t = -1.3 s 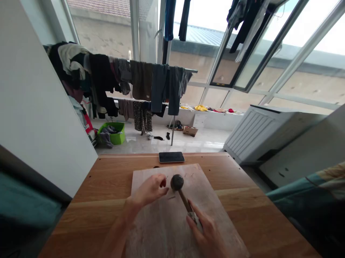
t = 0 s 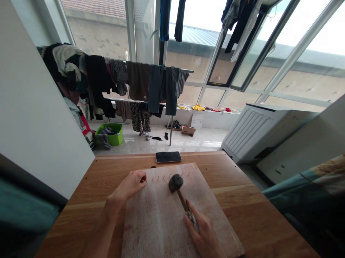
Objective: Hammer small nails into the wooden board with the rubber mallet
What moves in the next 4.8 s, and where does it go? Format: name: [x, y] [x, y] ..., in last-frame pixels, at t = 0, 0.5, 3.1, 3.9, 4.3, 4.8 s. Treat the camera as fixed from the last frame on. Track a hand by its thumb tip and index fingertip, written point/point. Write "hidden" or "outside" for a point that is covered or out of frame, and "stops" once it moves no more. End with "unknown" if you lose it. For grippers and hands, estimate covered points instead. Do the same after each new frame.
rubber mallet with white handle: [184, 204] [177, 202] [231, 201] [225, 203] [216, 202] [216, 202]
pale wooden board: [172, 214] [172, 214] [217, 204] [201, 203] [190, 204] [174, 205]
small metal nail: [146, 181] [147, 180] [152, 175] stops
left hand: [143, 182]/[145, 184] [146, 181]/[146, 184] [195, 236]/[198, 214] [174, 229]/[172, 215] unknown
right hand: [185, 217]/[185, 201] [180, 216]/[178, 200] [270, 219]/[261, 207] [251, 225]/[249, 216] [215, 219]/[204, 205] [201, 213]/[186, 210]

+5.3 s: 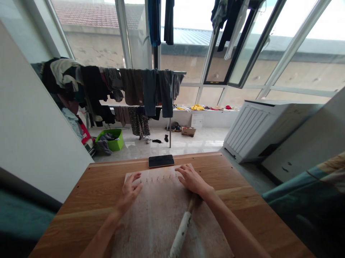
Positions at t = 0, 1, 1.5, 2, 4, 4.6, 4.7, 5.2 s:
rubber mallet with white handle: [187, 216] [187, 216] [187, 216] [187, 216] [126, 227] [178, 220] [178, 220] [185, 224]
pale wooden board: [164, 212] [164, 212] [164, 212] [164, 212] [114, 226] [159, 218] stops
left hand: [142, 182]/[141, 175] [150, 179]/[153, 180] [156, 177]/[158, 179] [160, 179]/[160, 182] [68, 245]/[66, 233] [146, 206]/[146, 189] [156, 200]/[155, 184] [169, 209]/[177, 199]
right hand: [179, 176]/[174, 171] [176, 174]/[170, 174] [169, 174]/[166, 176] [164, 179]/[160, 180] [159, 248]/[154, 238] [187, 234]/[185, 221] [179, 231]/[177, 215] [178, 226]/[179, 221]

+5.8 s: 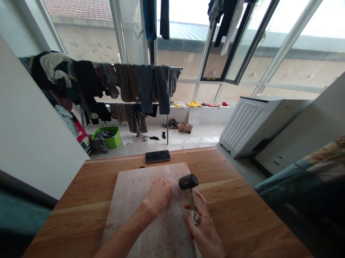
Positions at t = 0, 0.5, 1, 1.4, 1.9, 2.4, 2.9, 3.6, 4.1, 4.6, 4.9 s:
rubber mallet with white handle: [192, 206] [193, 205] [192, 205] [195, 205] [195, 206] [193, 193] [186, 191] [194, 204] stops
left hand: [168, 192]/[169, 190] [169, 192]/[169, 192] [174, 178]/[175, 175] [177, 173]/[177, 174] [177, 173]/[178, 174] [177, 175]/[178, 169] [175, 176]/[178, 168] [165, 193]/[166, 188] [161, 194]/[165, 194] [170, 171]/[170, 170] [167, 177]/[170, 179]
right hand: [188, 212]/[196, 193] [190, 209]/[193, 192] [186, 202]/[187, 195] [188, 203]/[189, 197] [189, 204]/[188, 198] [186, 187]/[183, 187] [182, 188]/[180, 182] [189, 202]/[188, 197] stops

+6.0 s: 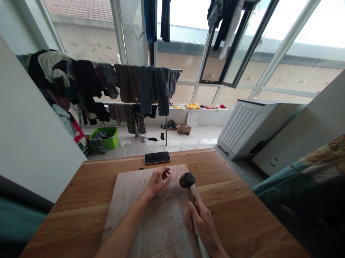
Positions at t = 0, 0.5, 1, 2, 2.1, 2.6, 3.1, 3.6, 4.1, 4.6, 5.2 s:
rubber mallet with white handle: [193, 204] [184, 192] [181, 193] [190, 209] [189, 208] [190, 208] [189, 208] [174, 194] [181, 206] stops
left hand: [169, 177]/[171, 171] [169, 177]/[172, 172] [168, 178]/[172, 173] [169, 192]/[171, 193] [165, 182]/[167, 179] [163, 176]/[164, 174] [163, 177]/[166, 174] [160, 179]/[165, 174] [164, 194]/[163, 191] [154, 181]/[158, 181] [155, 179]/[159, 179]
right hand: [189, 201]/[184, 198] [179, 188]/[176, 185] [176, 190]/[174, 185] [185, 206]/[183, 200] [185, 206]/[183, 200] [185, 206]/[185, 200] [184, 205]/[181, 202] [169, 191]/[168, 186] [176, 207]/[175, 200] stops

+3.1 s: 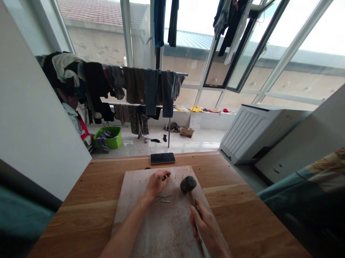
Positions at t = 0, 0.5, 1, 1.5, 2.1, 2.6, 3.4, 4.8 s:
rubber mallet with white handle: [195, 209] [180, 194] [187, 207] [188, 208] [188, 208] [182, 198] [183, 204] [184, 207]
left hand: [168, 178]/[172, 175] [166, 179]/[171, 174] [170, 194]/[169, 191] [160, 181]/[164, 181] [161, 179]/[165, 179] [163, 177]/[164, 179] [162, 178]/[161, 178] [153, 180]/[156, 182]
right hand: [190, 205]/[187, 203] [175, 191]/[174, 186] [182, 207]/[181, 201] [184, 207]/[182, 201] [184, 207]/[181, 201] [177, 195]/[174, 189] [177, 203]/[176, 198] [179, 205]/[178, 201]

